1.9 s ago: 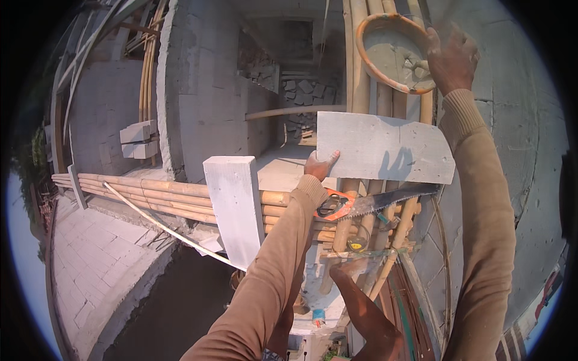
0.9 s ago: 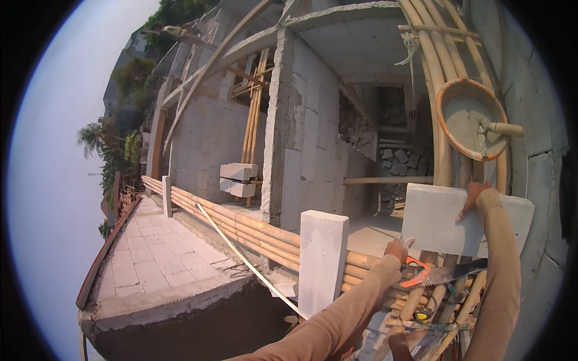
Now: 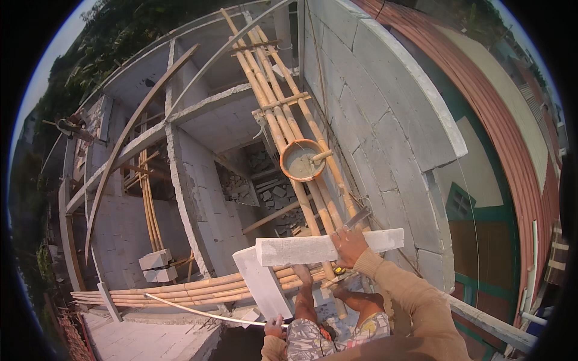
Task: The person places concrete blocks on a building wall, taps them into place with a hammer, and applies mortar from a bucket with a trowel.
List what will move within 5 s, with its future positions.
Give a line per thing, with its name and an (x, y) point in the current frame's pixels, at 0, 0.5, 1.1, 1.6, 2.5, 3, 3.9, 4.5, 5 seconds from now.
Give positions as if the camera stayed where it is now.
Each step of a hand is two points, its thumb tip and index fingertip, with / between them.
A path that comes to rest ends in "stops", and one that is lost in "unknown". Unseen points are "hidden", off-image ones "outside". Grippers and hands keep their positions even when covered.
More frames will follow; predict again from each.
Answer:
light grey concrete block: (327, 247) (317, 236) (406, 276) (446, 272) (513, 227) (486, 235) (471, 236) (466, 231) (463, 226)
left hand: (280, 315)/(281, 317) (269, 269)/(302, 244) (375, 221)/(399, 221) (299, 259)/(363, 260) (260, 308)/(264, 314) (277, 308)/(277, 311) (285, 322)/(285, 317) (278, 323)/(275, 324) (277, 325)/(274, 324)
right hand: (342, 255)/(336, 237) (343, 314)/(394, 251) (436, 300)/(419, 298) (483, 283)/(504, 237) (511, 246)/(530, 230) (485, 251)/(502, 235) (476, 250)/(493, 232) (467, 250)/(483, 234) (467, 242)/(483, 227)

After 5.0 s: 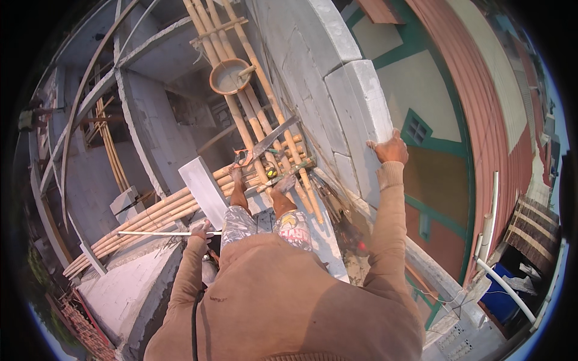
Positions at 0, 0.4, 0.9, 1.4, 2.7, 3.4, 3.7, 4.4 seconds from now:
left hand: (208, 221)/(209, 223) (207, 220)/(207, 222) (208, 218)/(209, 221) (251, 153)/(253, 152) (362, 102)/(347, 102) (362, 103)/(341, 99) (360, 102)/(343, 102) (359, 102)/(332, 91)
right hand: (371, 144)/(394, 132) (369, 144)/(392, 133) (367, 143)/(392, 132) (363, 141)/(387, 132) (372, 140)/(387, 134) (372, 142)/(385, 134) (369, 140)/(384, 133) (389, 175)/(399, 175)

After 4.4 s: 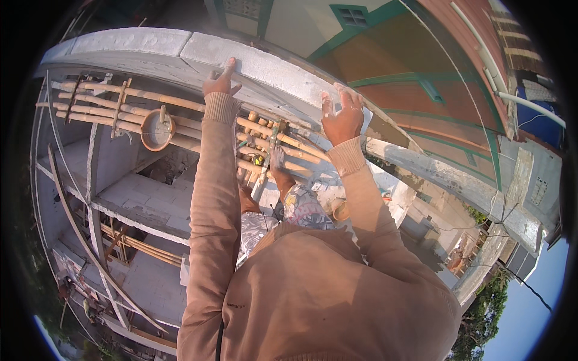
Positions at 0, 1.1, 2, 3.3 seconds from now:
left hand: (236, 61)/(215, 74) (358, 135)/(353, 140) (358, 134)/(355, 139) (263, 115)/(259, 120)
right hand: (326, 96)/(337, 86) (377, 151)/(371, 144) (374, 148)/(372, 144) (340, 125)/(339, 121)

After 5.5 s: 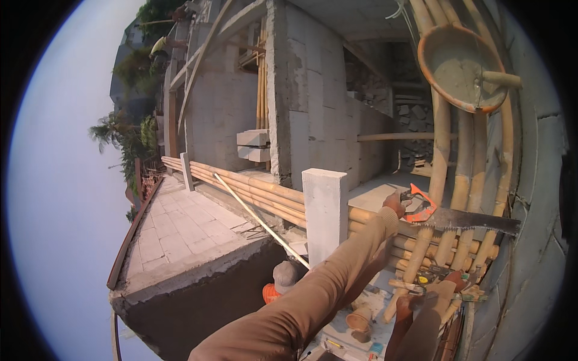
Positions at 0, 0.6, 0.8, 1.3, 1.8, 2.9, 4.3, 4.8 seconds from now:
claw hammer with green handle: (447, 291) (444, 292) (451, 312) outside outside hidden hidden hidden
hand saw with orange handle: (452, 218) (460, 194) stops
left hand: (409, 199)/(402, 192) (392, 229)/(382, 215) (369, 276)/(365, 265) (310, 249)/(311, 237) (378, 285)/(374, 263) outside/(433, 341) unknown
right hand: (453, 275)/(453, 280) (460, 297)/(462, 301) (457, 317)/(459, 317) outside outside unknown

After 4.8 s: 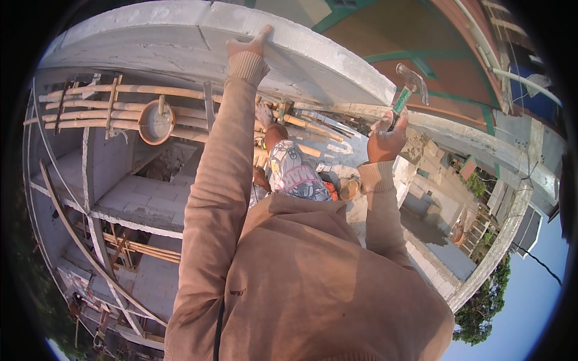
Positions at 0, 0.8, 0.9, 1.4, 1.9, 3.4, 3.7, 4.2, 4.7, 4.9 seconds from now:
light grey concrete block: (303, 52) (305, 56) (305, 55) (304, 59) (300, 52) (280, 48) (285, 47) (300, 53) (305, 53) (305, 53)
claw hammer with green handle: (401, 100) (386, 108) (377, 122) (375, 104) (377, 93) outside outside (254, 17) (327, 161) (324, 172)
left hand: (272, 29)/(248, 44) (271, 29)/(244, 44) (273, 29)/(246, 44) (272, 26)/(245, 44) (267, 24)/(235, 40) (276, 29)/(233, 42) (279, 29)/(242, 43) (271, 30)/(243, 45) (200, 213)/(197, 205) (205, 239)/(201, 235)
right hand: (386, 113)/(395, 108) (374, 122)/(384, 118) (369, 134)/(377, 130) (365, 119)/(372, 121) (371, 109)/(377, 111) (265, 21)/(282, 21) (266, 17)/(283, 18) (268, 31)/(283, 32) (316, 165)/(323, 167) (319, 177)/(327, 181)

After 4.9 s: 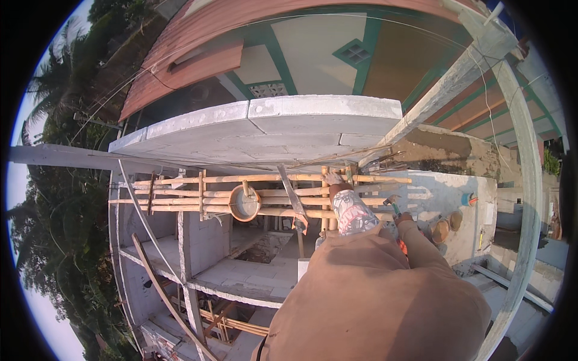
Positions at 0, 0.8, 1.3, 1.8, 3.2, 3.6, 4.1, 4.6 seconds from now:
light grey concrete block: (325, 113) (333, 112) (330, 116) (334, 121) (330, 125) (331, 128) stops
claw hammer with green handle: (396, 210) (422, 144) (428, 147) (437, 166) (433, 133) (411, 102) (377, 112) (375, 105)
left hand: (297, 295)/(294, 292) (329, 95)/(316, 83) (344, 109)/(325, 101) (345, 115)/(328, 107) (344, 117)/(328, 106) (337, 125)/(328, 104) (328, 127)/(328, 105) (330, 130)/(328, 105)
right hand: (393, 216)/(403, 218) (423, 150)/(419, 152) (427, 136)/(424, 140) (437, 145)/(434, 148) (433, 134)/(430, 141) (417, 106)/(413, 108) (389, 112)/(385, 109) (386, 110)/(383, 110)

